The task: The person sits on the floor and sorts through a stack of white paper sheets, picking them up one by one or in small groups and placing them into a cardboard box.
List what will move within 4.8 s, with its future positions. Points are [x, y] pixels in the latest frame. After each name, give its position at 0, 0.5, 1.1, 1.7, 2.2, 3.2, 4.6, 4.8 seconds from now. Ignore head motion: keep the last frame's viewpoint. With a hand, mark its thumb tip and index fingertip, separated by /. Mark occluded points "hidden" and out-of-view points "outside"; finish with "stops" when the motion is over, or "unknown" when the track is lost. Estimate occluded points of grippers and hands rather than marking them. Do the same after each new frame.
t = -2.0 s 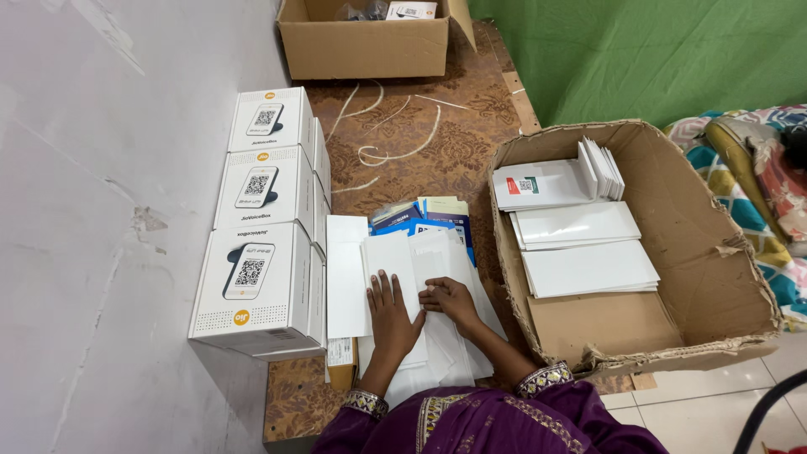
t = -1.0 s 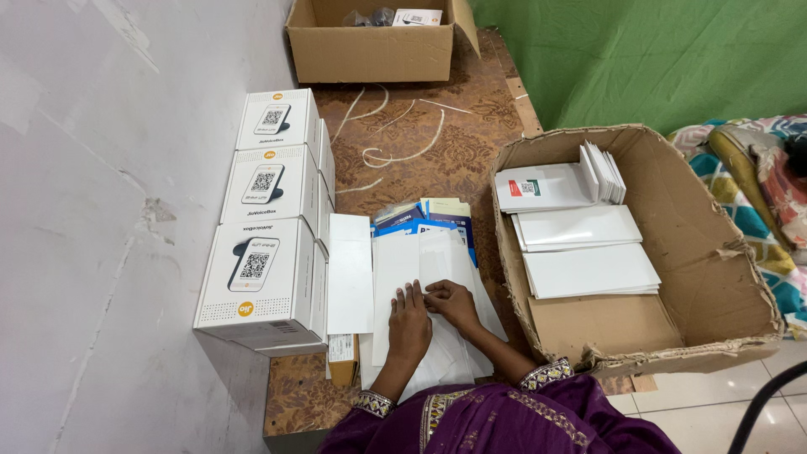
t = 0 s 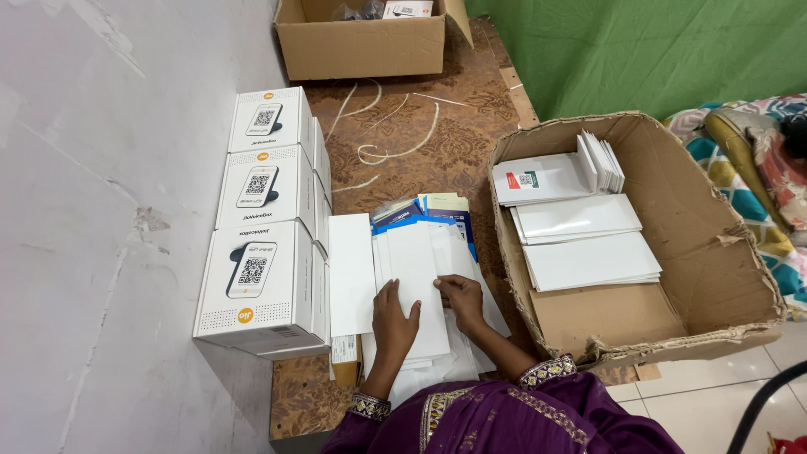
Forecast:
white paper sheet stack: [416, 293] [436, 282] [445, 288] [450, 295] stops
white paper sheet: hidden [392, 272] [397, 282] [398, 285] [398, 291] [392, 307] [390, 296] [388, 293]
left hand: [419, 303]/[395, 281] [425, 305]/[409, 287] [410, 302]/[392, 284] [428, 313]/[383, 283] [428, 313]/[383, 281] [382, 296]/[363, 277] [394, 291]/[368, 289] [374, 282]/[366, 283]
right hand: [435, 282]/[436, 280] [457, 273]/[457, 271] [455, 284]/[444, 288] [456, 291]/[449, 293] stops

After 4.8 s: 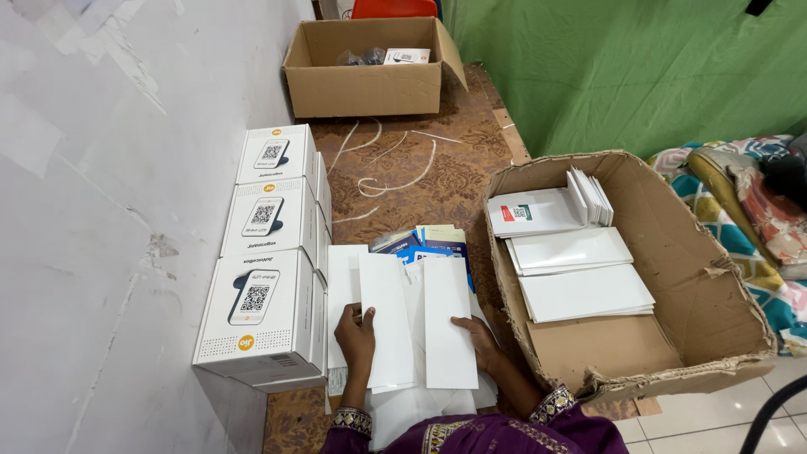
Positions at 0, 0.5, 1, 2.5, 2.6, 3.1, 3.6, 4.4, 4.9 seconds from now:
white paper sheet: [387, 319] [380, 303] hidden hidden hidden hidden hidden hidden hidden
white paper sheet: hidden [394, 379] [394, 379] [401, 312] [416, 318] hidden hidden hidden hidden
left hand: [373, 309]/[365, 309] [359, 297]/[351, 291] [427, 333]/[411, 308] [385, 312]/[368, 288] [401, 320]/[386, 296] [415, 327]/[399, 305] [413, 335]/[371, 307] [382, 322]/[344, 306] [361, 325]/[350, 305]

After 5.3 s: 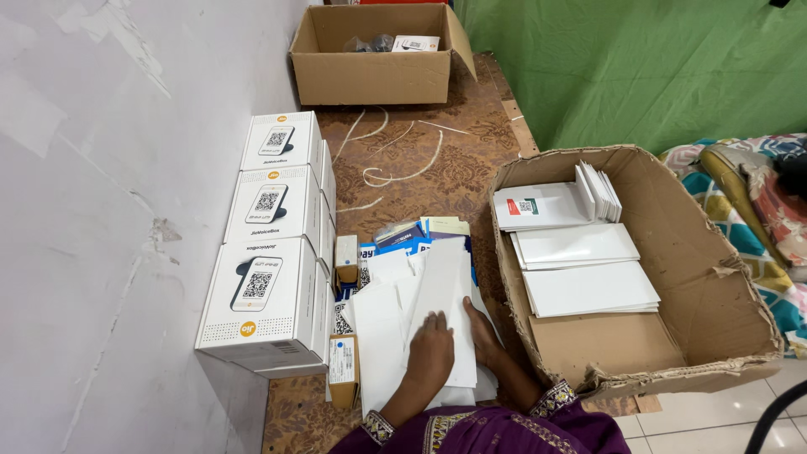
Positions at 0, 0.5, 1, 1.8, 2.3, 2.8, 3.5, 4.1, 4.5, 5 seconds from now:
white paper sheet stack: [462, 340] [449, 319] [454, 281] [507, 268] [589, 268] [590, 285] [579, 291] [578, 286] [583, 286] [585, 285]
left hand: [450, 328]/[440, 312] [431, 326]/[406, 301] [432, 304]/[435, 289] [447, 306]/[441, 297] [533, 272]/[522, 255] [551, 267]/[530, 272] [539, 256]/[525, 266] [552, 263]/[513, 265] [565, 276]/[553, 266] [426, 307]/[418, 294]
right hand: [466, 297]/[450, 305] [443, 316]/[445, 306] [446, 302]/[447, 291] [533, 263]/[558, 240] [650, 263]/[661, 250] [638, 282]/[646, 274] [619, 261]/[623, 253] [610, 280]/[634, 262] [601, 276]/[613, 252] [469, 309]/[463, 293]

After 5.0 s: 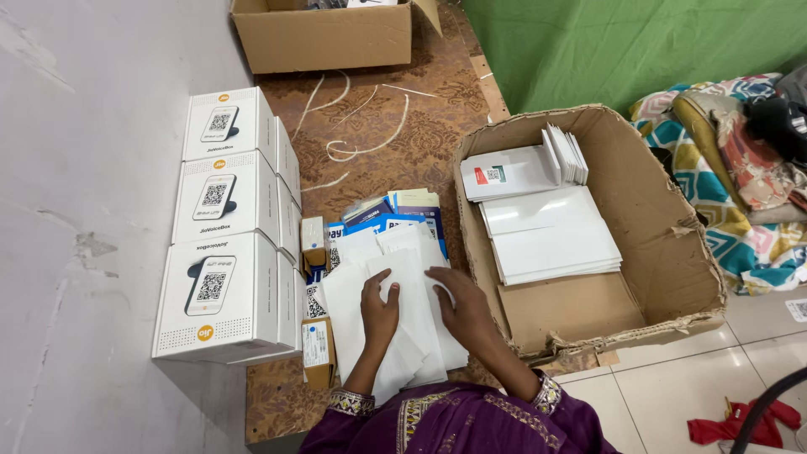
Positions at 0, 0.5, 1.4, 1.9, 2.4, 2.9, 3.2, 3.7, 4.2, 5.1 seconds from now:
white paper sheet stack: [410, 303] [410, 303] [397, 297] [404, 304] [405, 305] [404, 301] [405, 297] [395, 273] [420, 306] [428, 305]
left hand: [397, 285]/[389, 273] [414, 322]/[383, 281] [424, 325]/[384, 276] [414, 315]/[373, 278] [424, 316]/[378, 280] [404, 302]/[358, 265] [388, 293]/[367, 265] [366, 252]/[355, 241] [383, 280]/[372, 260] [371, 304]/[333, 288]
right hand: [436, 288]/[429, 272] [414, 318]/[418, 289] [411, 301]/[427, 289] [422, 294]/[429, 288] [426, 284]/[429, 282] [425, 284]/[427, 284] [429, 282]/[429, 279] [432, 280]/[430, 271] [430, 306]/[396, 291] [432, 287]/[400, 295]

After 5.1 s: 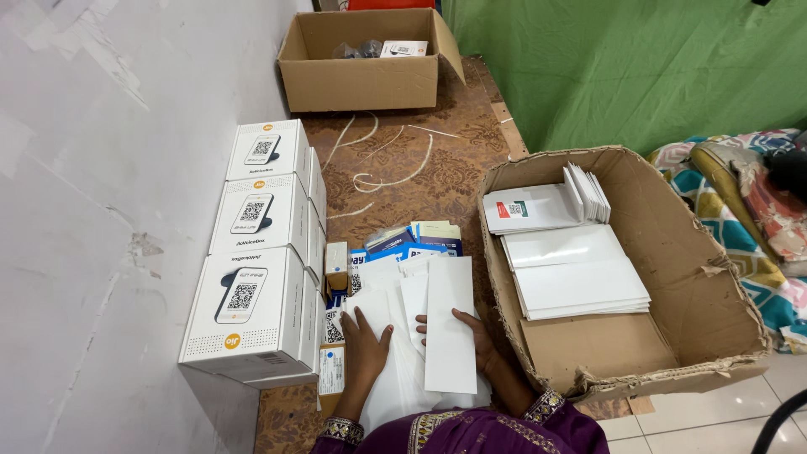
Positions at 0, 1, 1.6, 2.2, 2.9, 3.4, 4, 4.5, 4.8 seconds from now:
white paper sheet: [376, 330] [387, 303] [391, 314] [441, 328] hidden hidden hidden hidden hidden
left hand: [391, 325]/[354, 306] [412, 314]/[380, 287] [388, 293]/[384, 297] [453, 323]/[446, 298] [444, 329]/[423, 301] [401, 325]/[361, 303] [410, 322]/[378, 297] stops
right hand: [453, 308]/[421, 316] [455, 305]/[420, 319] [456, 306]/[422, 319] [463, 305]/[440, 308] [443, 319]/[433, 320] stops

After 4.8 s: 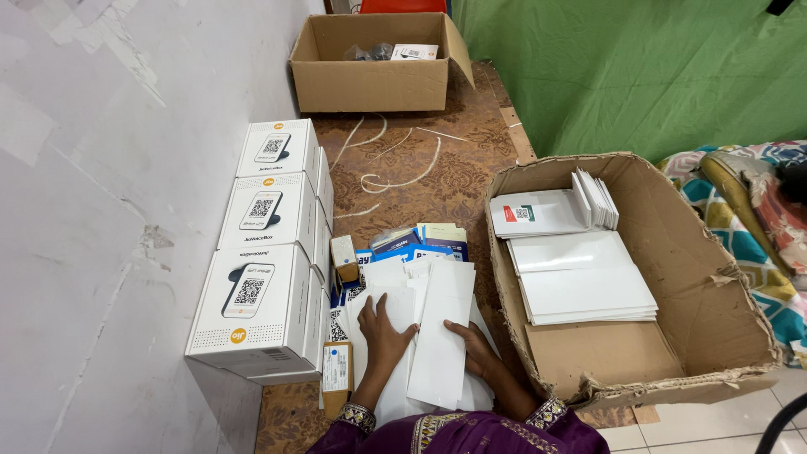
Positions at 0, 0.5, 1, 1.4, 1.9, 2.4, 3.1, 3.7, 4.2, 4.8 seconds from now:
white paper sheet stack: [444, 333] [445, 333] [455, 298] [449, 334] [445, 333] [444, 332] [443, 330] [443, 330] [444, 329] [453, 338]
white paper sheet: [386, 344] [385, 331] [410, 351] [405, 313] [443, 319] [443, 319] [442, 320] [442, 320] [443, 320] hidden
white paper sheet: hidden hidden hidden hidden [384, 324] [391, 349] [391, 354] [389, 353] [391, 322] [435, 317]
left hand: [416, 328]/[382, 296] [400, 299]/[347, 275] [404, 358]/[399, 325] [401, 317]/[385, 295] [424, 327]/[418, 309] [412, 331]/[370, 302] [405, 335]/[366, 314] [387, 330]/[376, 314] [379, 305]/[360, 285] [427, 313]/[401, 278]
right hand: [446, 322]/[440, 323] [446, 321]/[439, 320] [448, 320]/[441, 321] [450, 314]/[443, 319] [441, 328]/[440, 321] [441, 327]/[444, 321] [440, 327]/[443, 321] [441, 327]/[444, 320] [445, 319]/[445, 320] [466, 305]/[447, 306]

